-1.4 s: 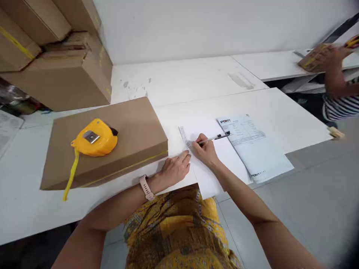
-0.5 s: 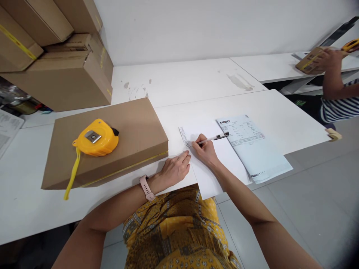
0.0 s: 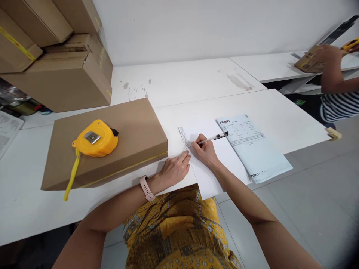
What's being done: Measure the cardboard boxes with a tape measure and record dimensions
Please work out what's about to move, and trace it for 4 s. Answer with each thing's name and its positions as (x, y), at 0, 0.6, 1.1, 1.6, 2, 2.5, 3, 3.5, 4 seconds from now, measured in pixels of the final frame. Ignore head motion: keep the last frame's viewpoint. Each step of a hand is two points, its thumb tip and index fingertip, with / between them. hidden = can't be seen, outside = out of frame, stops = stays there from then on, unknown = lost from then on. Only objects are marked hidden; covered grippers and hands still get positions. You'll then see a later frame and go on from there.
yellow tape measure: (96, 140) (96, 140) (96, 140) (104, 135) (123, 168) outside (1, 162) (8, 164) (8, 165)
black and clear pen: (211, 139) (211, 139) (197, 147) (189, 152) stops
left hand: (187, 164)/(190, 156) (188, 164)/(191, 157) (180, 166)/(189, 158) (122, 144)/(94, 121) (122, 188)/(121, 140) outside/(6, 139) outside/(24, 143) outside/(33, 145) outside/(34, 150)
right hand: (193, 144)/(198, 146) (192, 143)/(199, 146) (206, 141)/(197, 132) (212, 134)/(205, 125) (137, 151)/(143, 170) (153, 98)/(166, 114) (138, 117)/(154, 120) (135, 118)/(149, 118) (134, 113)/(139, 113)

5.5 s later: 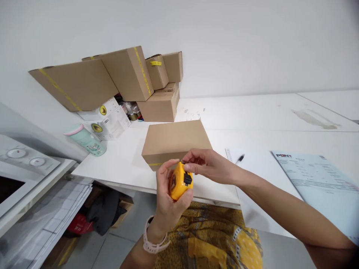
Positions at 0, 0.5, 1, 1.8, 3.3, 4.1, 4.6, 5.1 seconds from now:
yellow tape measure: (181, 181) (191, 194) (192, 196) (141, 185) (191, 203) (192, 204) (196, 227) (206, 233)
cardboard box with yellow tape: (177, 143) (177, 143) (177, 143) (177, 143) (184, 134) (185, 134) (184, 132) (184, 129)
left hand: (193, 186)/(175, 163) (193, 186)/(190, 172) (190, 183)/(195, 179) (142, 183)/(136, 173) (194, 199)/(193, 184) (195, 202)/(194, 186) (200, 244)/(202, 207) unknown
right hand: (182, 169)/(184, 169) (181, 111)/(187, 116) (180, 122)/(183, 124) (211, 116)/(201, 116) (204, 114)/(190, 109) (200, 114)/(189, 112) (195, 111)/(195, 115) (250, 136)/(237, 144)

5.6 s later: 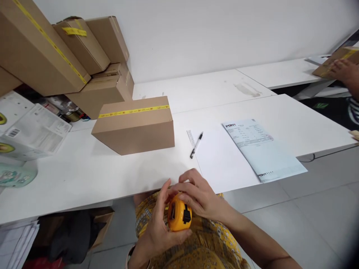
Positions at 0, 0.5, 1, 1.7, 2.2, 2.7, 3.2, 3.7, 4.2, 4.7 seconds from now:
yellow tape measure: (179, 214) (155, 163) (151, 157) stops
black and clear pen: (196, 145) (195, 148) (220, 133) (217, 143) stops
left hand: (185, 226)/(166, 182) (158, 168)/(157, 154) (182, 165)/(182, 155) (201, 175)/(199, 159) stops
right hand: (182, 196)/(172, 191) (204, 137)/(200, 139) (203, 143)/(205, 142) (197, 143)/(203, 147) stops

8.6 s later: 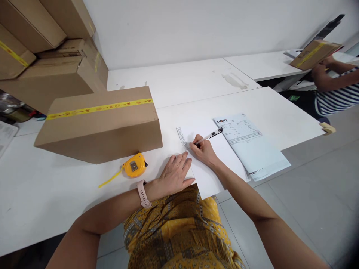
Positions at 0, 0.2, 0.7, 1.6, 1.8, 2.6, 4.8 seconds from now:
yellow tape measure: (135, 166) (135, 166) (135, 166) (135, 166) (137, 168) (133, 198) outside
black and clear pen: (207, 137) (207, 138) (207, 137) (194, 156) (182, 179) stops
cardboard box with yellow tape: (102, 125) (102, 125) (102, 125) (102, 125) (102, 125) (102, 125) (121, 160)
left hand: (194, 178)/(190, 160) (194, 178)/(190, 160) (194, 179)/(190, 160) (166, 168)/(163, 156) (145, 168)/(135, 154) (143, 197)/(137, 168) outside/(13, 197)
right hand: (190, 144)/(195, 147) (191, 144)/(196, 146) (191, 144)/(196, 146) (195, 143)/(184, 138) (195, 143)/(185, 134) (146, 174)/(156, 169) (152, 122)/(161, 134)

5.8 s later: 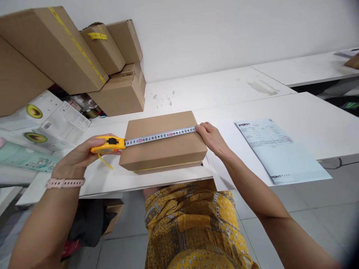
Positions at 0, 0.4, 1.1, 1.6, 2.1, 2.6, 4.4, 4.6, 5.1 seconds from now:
yellow tape measure: (109, 145) (109, 132) (105, 139) (104, 139) (102, 140) (104, 187) (181, 210) (162, 218) (125, 188)
left hand: (110, 138)/(117, 140) (110, 126)/(123, 130) (107, 132)/(121, 138) (107, 131)/(121, 138) (105, 131)/(117, 137) unknown
right hand: (196, 125)/(202, 136) (197, 126)/(197, 118) (197, 128)/(195, 125) (197, 127)/(197, 124) (197, 126)/(195, 125) (201, 118)/(200, 121) (171, 111)/(174, 114) (184, 94)/(177, 100) (200, 149)/(192, 126)

